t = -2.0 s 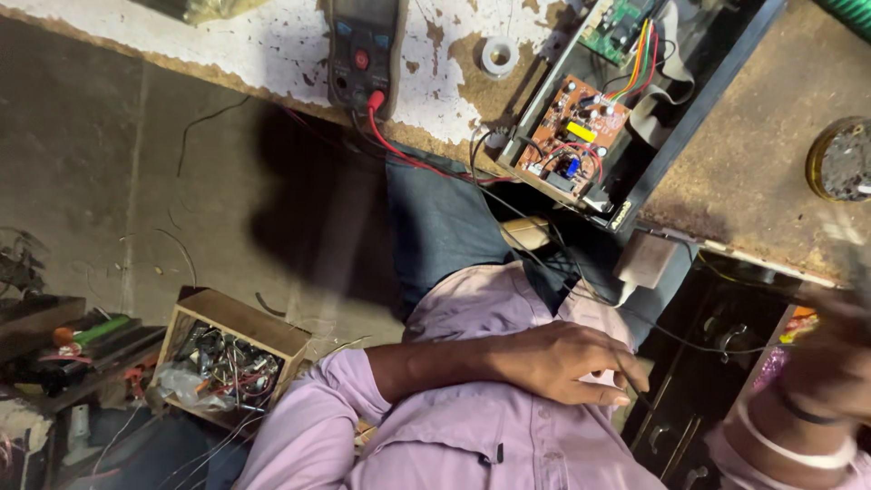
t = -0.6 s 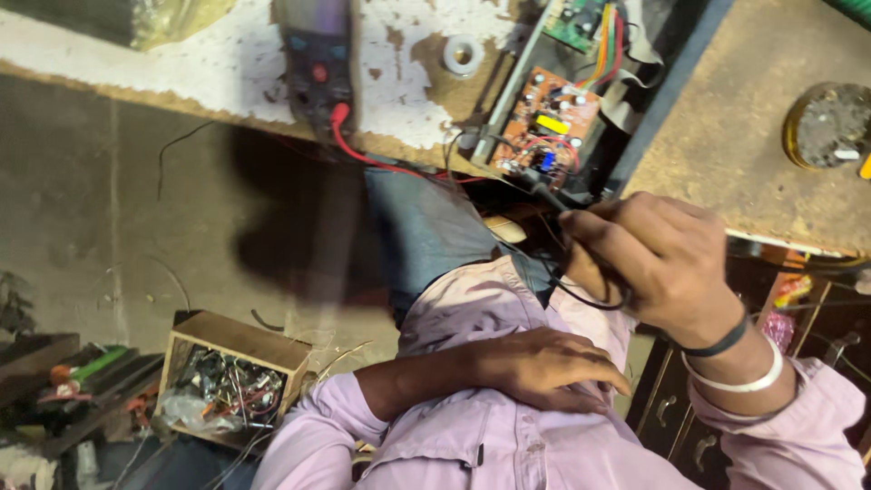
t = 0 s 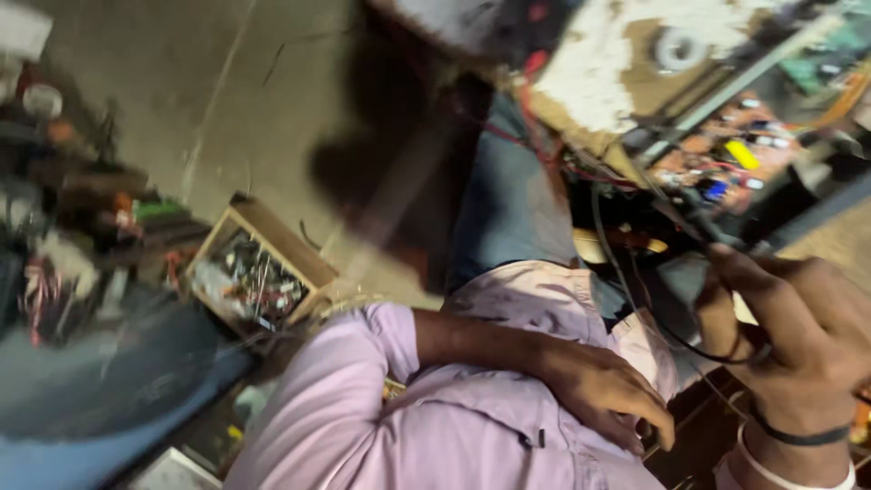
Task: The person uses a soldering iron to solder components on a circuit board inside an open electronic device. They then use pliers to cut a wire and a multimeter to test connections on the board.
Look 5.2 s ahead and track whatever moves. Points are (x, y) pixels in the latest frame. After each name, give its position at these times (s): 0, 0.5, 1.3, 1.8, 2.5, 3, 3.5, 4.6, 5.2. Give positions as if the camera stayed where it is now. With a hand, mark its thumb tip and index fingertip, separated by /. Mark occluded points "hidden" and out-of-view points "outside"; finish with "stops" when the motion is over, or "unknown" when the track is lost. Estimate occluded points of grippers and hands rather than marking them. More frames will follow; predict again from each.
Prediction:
black multimeter probe: (713, 234) (690, 244) (633, 380) (597, 300) (624, 342) (614, 355) (565, 375) outside outside
red multimeter probe: hidden hidden hidden hidden (629, 237) (590, 292) (523, 267) (230, 152) (725, 36)
left hand: (638, 459)/(665, 452) (638, 428)/(656, 418) (535, 157)/(531, 167) (513, 255)/(540, 242) (508, 373)/(537, 345) (544, 351)/(542, 327) (509, 252)/(511, 238) (254, 199)/(229, 159) (723, 57)/(759, 13)
right hand: (721, 273)/(727, 260) (706, 263)/(706, 257) (627, 392)/(652, 380) (560, 318)/(587, 313) (606, 366)/(622, 366) (649, 422)/(633, 404) (575, 415)/(579, 410) (851, 325)/outside outside

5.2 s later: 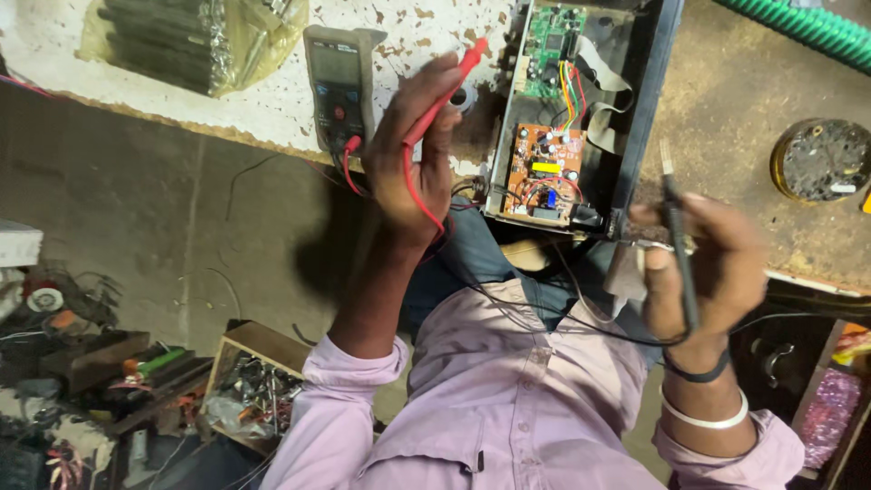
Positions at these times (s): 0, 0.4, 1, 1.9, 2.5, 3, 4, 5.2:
black multimeter probe: (678, 245) (582, 247) (502, 264) (400, 152) (483, 95) (493, 92) (500, 101) (512, 105)
red multimeter probe: (444, 95) (523, 211) (510, 221) (658, 263) (629, 261) (644, 260) (647, 149) (625, 146)
left hand: (454, 107)/(454, 75) (524, 251)/(516, 214) (520, 285)/(555, 257) (426, 151)/(428, 83) (513, 88)/(505, 57) (528, 85)/(517, 54) (528, 87)/(521, 56) (527, 110)/(518, 69)
right hand: (648, 245)/(684, 205) (568, 237)/(581, 208) (553, 279)/(586, 254) (703, 275)/(624, 237) (618, 249)/(620, 234) (632, 250)/(634, 232) (608, 141)/(608, 139) (584, 139)/(594, 139)

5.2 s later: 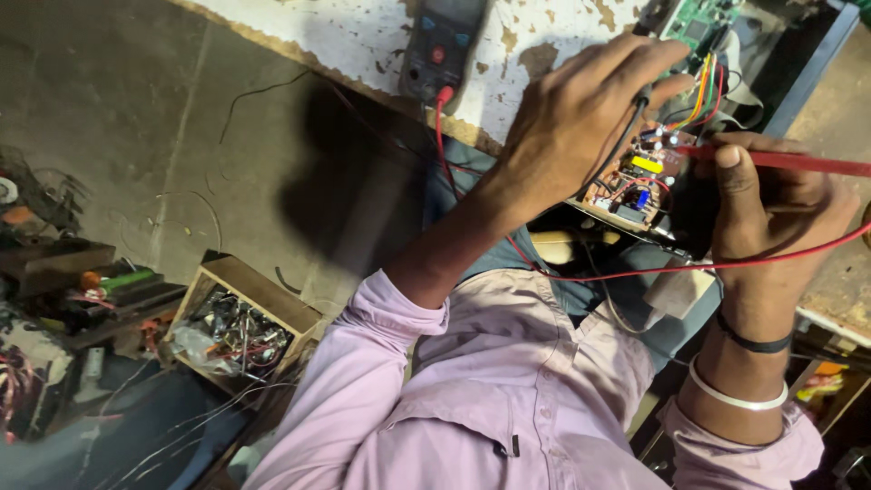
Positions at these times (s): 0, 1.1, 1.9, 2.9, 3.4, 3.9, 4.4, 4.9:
black multimeter probe: (651, 87) (652, 80) (667, 75) (643, 77) (498, 185) (476, 246) (469, 250) (471, 243)
red multimeter probe: (769, 159) (758, 152) (786, 152) (864, 298) (756, 278) (866, 304) outside outside
open electronic device with circuit boards: (694, 116) (694, 116) (694, 116) (694, 116) (677, 132) (706, 135) (745, 120) (736, 123)
left hand: (664, 97)/(678, 46) (660, 91)/(668, 51) (682, 86)/(690, 48) (669, 78)/(675, 56) (490, 236)/(507, 199) (452, 308)/(471, 271) (432, 331)/(456, 283) (434, 319)/(457, 272)
right hand: (725, 142)/(727, 144) (719, 148)/(710, 149) (740, 142)/(735, 137) outside/(861, 269) (665, 257)/(722, 270) (706, 268)/(797, 289) (750, 257)/outside (736, 265)/outside

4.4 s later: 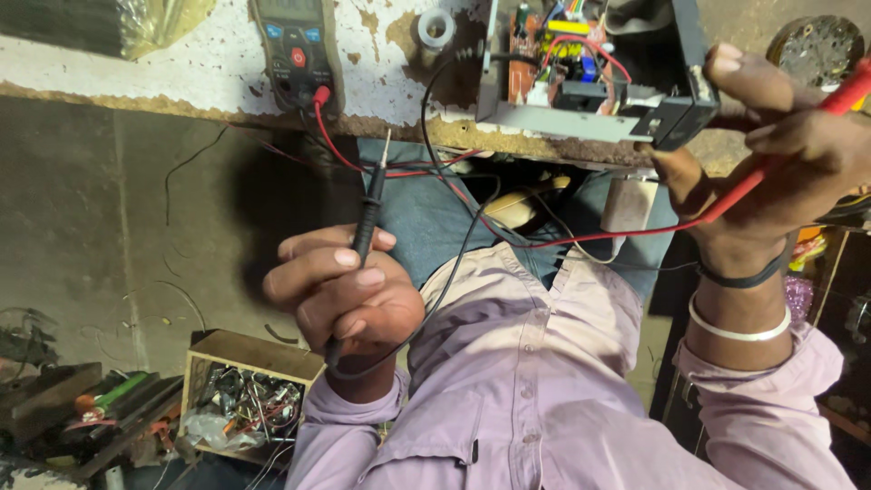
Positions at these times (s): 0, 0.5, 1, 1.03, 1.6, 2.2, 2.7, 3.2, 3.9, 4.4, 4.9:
black multimeter probe: (365, 231) (367, 225) (377, 196) (386, 178) (452, 135) (475, 98) (457, 57) (480, 56) (502, 72) stops
red multimeter probe: (796, 139) (794, 147) (746, 176) (733, 182) (708, 176) (683, 180) (668, 176) (661, 169) (675, 133) (663, 103) (642, 85)
open electronic device with circuit boards: (592, 27) (585, 33) (573, 59) (570, 63) (568, 82) stops
left hand: (350, 320)/(365, 267) (350, 308)/(365, 257) (366, 277)/(383, 224) (371, 271)/(386, 216) (458, 133)/(457, 112) (496, 90)/(491, 78) (482, 57)/(479, 36) (494, 52)/(488, 32) (485, 78)/(493, 52) (488, 85)/(497, 47) (507, 74)/(504, 26)
right hand: (645, 154)/(772, 122) (639, 166)/(759, 140) (614, 198)/(690, 192) (609, 199)/(682, 195) (620, 207)/(666, 175) (675, 192)/(677, 168) (646, 180)/(659, 162) (635, 172)/(650, 153) (679, 140)/(671, 129) (670, 99)/(657, 106) (615, 96)/(611, 91)

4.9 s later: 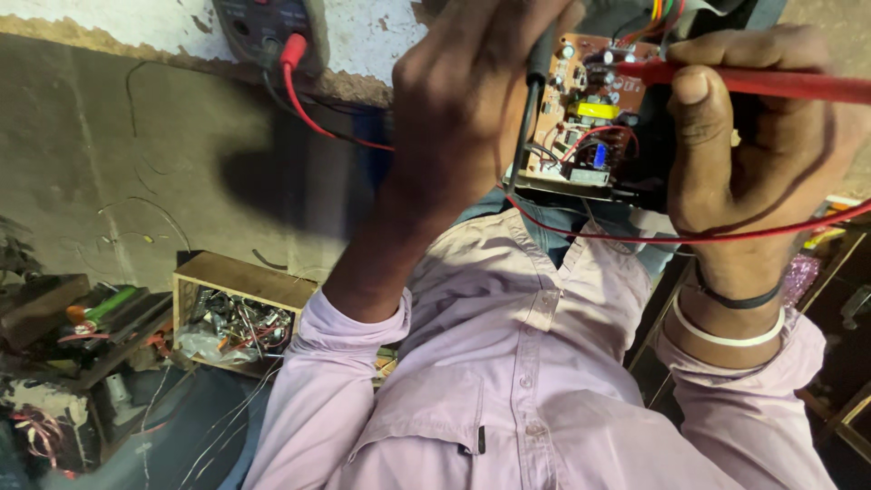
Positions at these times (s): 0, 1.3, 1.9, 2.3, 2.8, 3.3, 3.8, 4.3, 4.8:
black multimeter probe: (543, 48) (579, 51) (577, 43) (551, 50) (553, 53) (560, 49) (563, 50) (532, 54) (530, 58)
red multimeter probe: (749, 82) (689, 49) (682, 50) (720, 63) (716, 88) (711, 67) (690, 70) (788, 70) (801, 155)
left hand: (550, 38)/outside (551, 54)/outside (559, 54)/outside (526, 50)/outside (535, 48)/outside (527, 60)/outside (529, 62)/outside (518, 51)/outside (534, 26)/outside
right hand: (704, 94)/(695, 80) (694, 54)/(651, 77) (687, 77)/(666, 81) (680, 73)/(672, 75) (658, 96)/(653, 87) (668, 87)/(664, 79) (668, 94)/(669, 73) (830, 107)/(786, 88) (839, 167)/(792, 151)

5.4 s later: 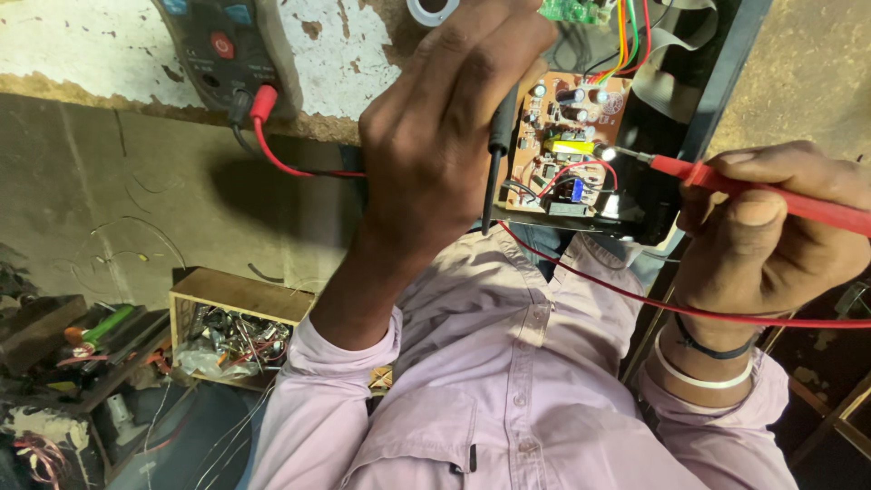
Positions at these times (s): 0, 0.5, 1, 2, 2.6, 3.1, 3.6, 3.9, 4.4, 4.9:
black multimeter probe: (505, 116) (506, 109) (496, 105) (498, 104) (494, 102) (500, 92) (499, 95) (504, 96) (498, 103) (495, 104)
red multimeter probe: (762, 195) (767, 181) (763, 182) (732, 176) (715, 212) (789, 206) (757, 172) (767, 178) stops
left hand: (519, 71)/(529, 27) (524, 83)/(534, 34) (531, 53)/(537, 23) (518, 42)/outside (512, 61)/(539, 19) (522, 50)/(538, 9) (520, 53)/(542, 9) (524, 54)/(546, 7) (520, 53)/(542, 12) (527, 47)/(539, 12)
right hand: (760, 200)/(740, 175) (751, 184)/(738, 160) (735, 176)/(723, 157) (691, 167)/(667, 164) (682, 213)/(662, 205) (752, 184)/(736, 158) (713, 147)/(696, 146) (725, 153)/(699, 154) (739, 158)/(708, 159) (730, 161)/(705, 159)

